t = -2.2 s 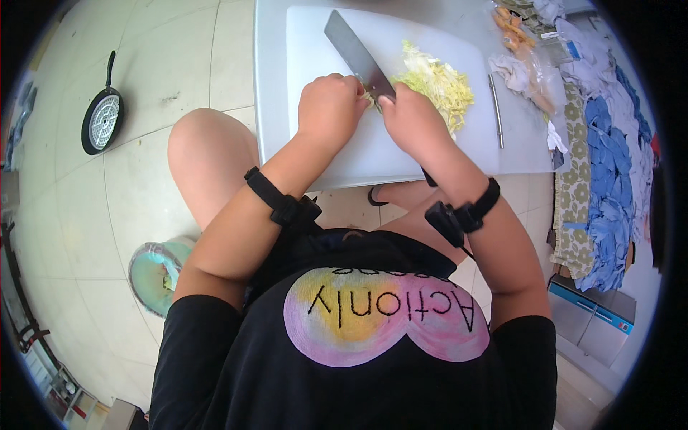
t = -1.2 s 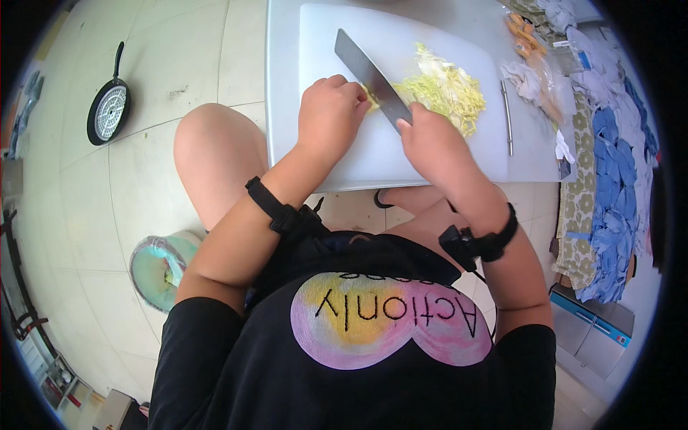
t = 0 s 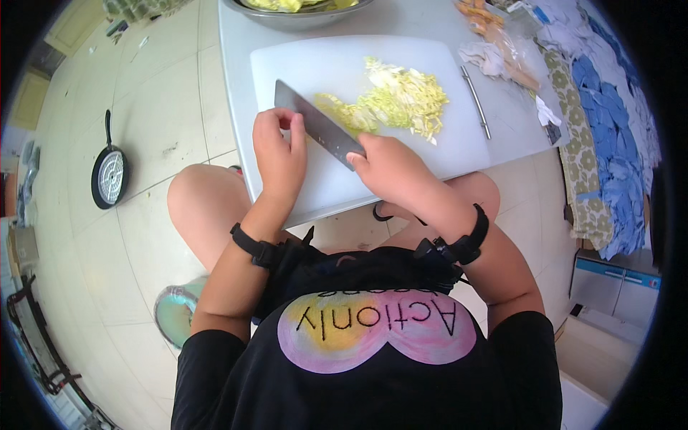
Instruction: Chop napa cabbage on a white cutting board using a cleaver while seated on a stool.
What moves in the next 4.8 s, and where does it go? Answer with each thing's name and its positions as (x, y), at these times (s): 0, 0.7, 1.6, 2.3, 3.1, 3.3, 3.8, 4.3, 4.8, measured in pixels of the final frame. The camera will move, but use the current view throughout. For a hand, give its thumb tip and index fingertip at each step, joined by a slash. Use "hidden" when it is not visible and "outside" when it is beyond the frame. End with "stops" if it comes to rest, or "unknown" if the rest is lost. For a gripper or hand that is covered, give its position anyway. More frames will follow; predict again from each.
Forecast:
steel cleaver with black handle: (326, 130) (445, 76) (453, 112) (408, 62) (412, 73) (417, 61) (416, 66) (409, 89) (410, 100)
pile of shredded napa cabbage: (402, 99) (402, 99) (411, 99) (426, 90) stops
left hand: (299, 113)/(292, 116) (350, 129)/(356, 109) (414, 89)/(397, 54) (389, 56)/(398, 35) (407, 74)/(409, 57) (403, 58)/(407, 41) (402, 68)/(407, 47) (398, 93)/(405, 74) (398, 105)/(406, 84)
right hand: (355, 149)/(367, 147) (459, 108)/(464, 109) (461, 136)/(459, 139) (425, 66)/(434, 68) (426, 81)/(434, 83) (432, 70)/(443, 70) (430, 75)/(441, 76) (422, 97)/(432, 98) (422, 106)/(431, 109)

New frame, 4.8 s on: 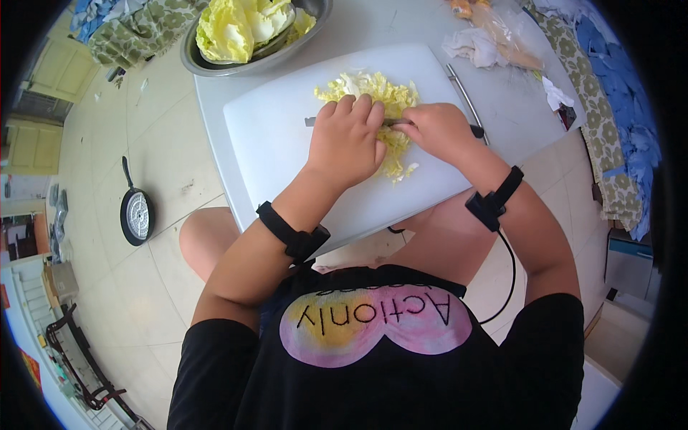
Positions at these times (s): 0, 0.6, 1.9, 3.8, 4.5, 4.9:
steel cleaver with black handle: (385, 123) (384, 126) (376, 131) (390, 141) (390, 110) (325, 143)
pile of shredded napa cabbage: (381, 116) (381, 116) (381, 116) (381, 116) (367, 99) (376, 106)
left hand: (369, 134)/(375, 108) (366, 140)/(374, 112) (350, 125)/(365, 87) (379, 99)/(370, 60) (298, 152)/(272, 124) (297, 153)/(261, 125)
right hand: (401, 125)/(413, 124) (399, 126)/(412, 126) (397, 133)/(411, 130) (407, 150)/(422, 147) (422, 119)/(437, 117) (350, 156)/(362, 165)

